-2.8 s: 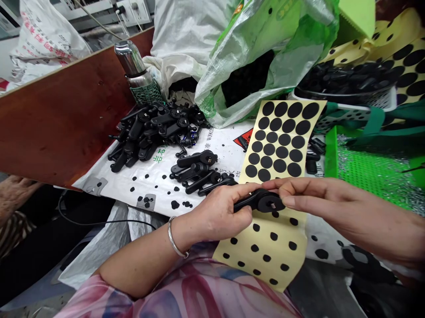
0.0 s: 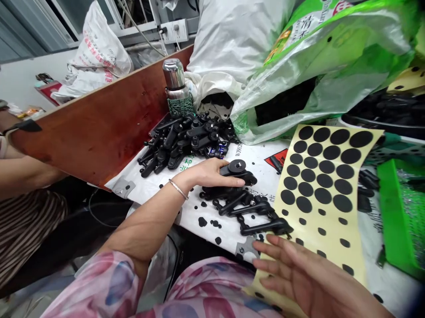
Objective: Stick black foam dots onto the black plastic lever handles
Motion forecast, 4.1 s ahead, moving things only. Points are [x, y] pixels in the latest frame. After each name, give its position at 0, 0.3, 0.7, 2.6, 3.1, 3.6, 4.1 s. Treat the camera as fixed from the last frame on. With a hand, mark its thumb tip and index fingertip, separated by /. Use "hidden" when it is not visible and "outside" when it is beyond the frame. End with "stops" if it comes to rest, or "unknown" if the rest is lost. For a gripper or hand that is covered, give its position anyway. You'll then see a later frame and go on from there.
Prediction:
bunch of black lever handles: [244, 204] [242, 196] [239, 190] [97, 288] [118, 262] hidden hidden
left hand: [244, 184]/[238, 178] [245, 183]/[241, 177] [242, 182]/[244, 172] [102, 275]/[106, 269] [138, 231]/[137, 239] [156, 256]/[172, 249] [302, 233]/[304, 197]
right hand: [278, 238]/[267, 241] [264, 208]/[257, 213] [272, 184]/[248, 205] unknown

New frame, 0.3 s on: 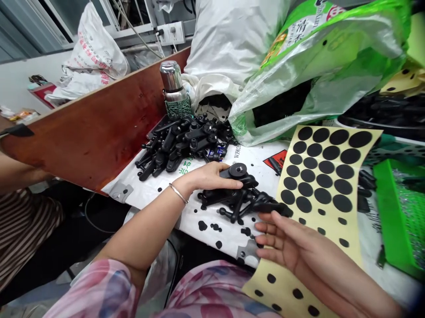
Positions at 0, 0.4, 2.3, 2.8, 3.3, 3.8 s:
bunch of black lever handles: [242, 200] [239, 193] [91, 299] [115, 270] hidden hidden
left hand: [244, 185]/[240, 179] [242, 184]/[243, 174] [99, 284]/[103, 278] [136, 236]/[135, 244] [156, 265]/[172, 256] [303, 235]/[303, 198]
right hand: [264, 211]/[258, 215] [272, 186]/[248, 207] unknown

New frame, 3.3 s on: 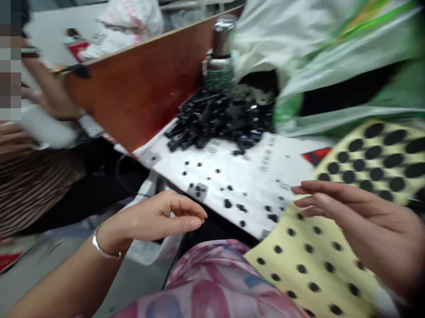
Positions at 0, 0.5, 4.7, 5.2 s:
left hand: [201, 224]/[211, 221] [346, 233]/[354, 198] [252, 154]/[252, 126] [259, 106]/[252, 98]
right hand: [313, 196]/[305, 187] [374, 207]/[356, 202] unknown

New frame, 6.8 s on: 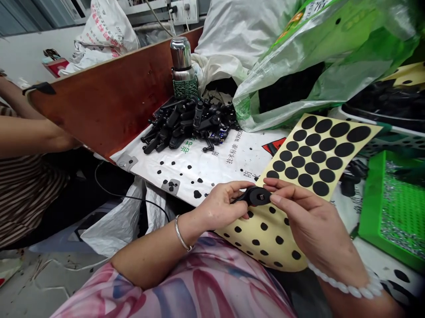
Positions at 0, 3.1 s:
black plastic lever handle: [250, 197] [212, 165]
left hand: [246, 209]/[256, 186] [227, 171]/[217, 166]
right hand: [269, 193]/[272, 199] [271, 190]/[273, 189]

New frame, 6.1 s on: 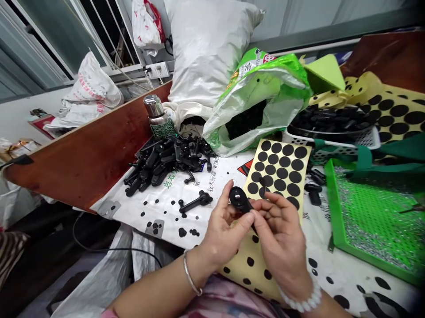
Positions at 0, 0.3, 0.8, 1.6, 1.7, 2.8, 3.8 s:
black plastic lever handle: [243, 204] [233, 213] [242, 216] [242, 217] [242, 216] [230, 214] [199, 209]
black foam ring sticker: [265, 191] [272, 195] [253, 214] [251, 213] [251, 213] [237, 214] hidden
left hand: [252, 212]/[231, 182] [240, 205]/[233, 191] [250, 236]/[247, 200] [257, 229]/[253, 202] [256, 225]/[252, 202] [234, 212]/[236, 207] [280, 228]/[269, 193]
right hand: [255, 209]/[266, 195] [278, 204]/[281, 203] [259, 208]/[253, 206] [254, 207]/[256, 211] [254, 207]/[256, 211] [259, 199]/[254, 210] [279, 197]/[277, 201]

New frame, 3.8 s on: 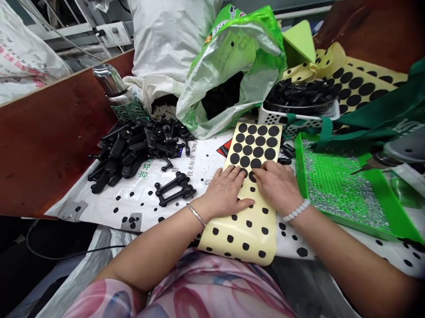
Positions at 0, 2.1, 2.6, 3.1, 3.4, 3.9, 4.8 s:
black plastic lever handle: hidden hidden hidden [191, 146] [237, 198] [224, 196] [226, 199]
black foam ring sticker: [253, 176] hidden hidden [261, 182] [241, 168] [260, 178] [237, 196]
left hand: [256, 201]/[247, 170] [218, 148]/[214, 146] [167, 147]/[171, 152] [189, 153]/[188, 146] [228, 205]/[230, 195] [239, 205]/[231, 186] [234, 212]/[230, 183]

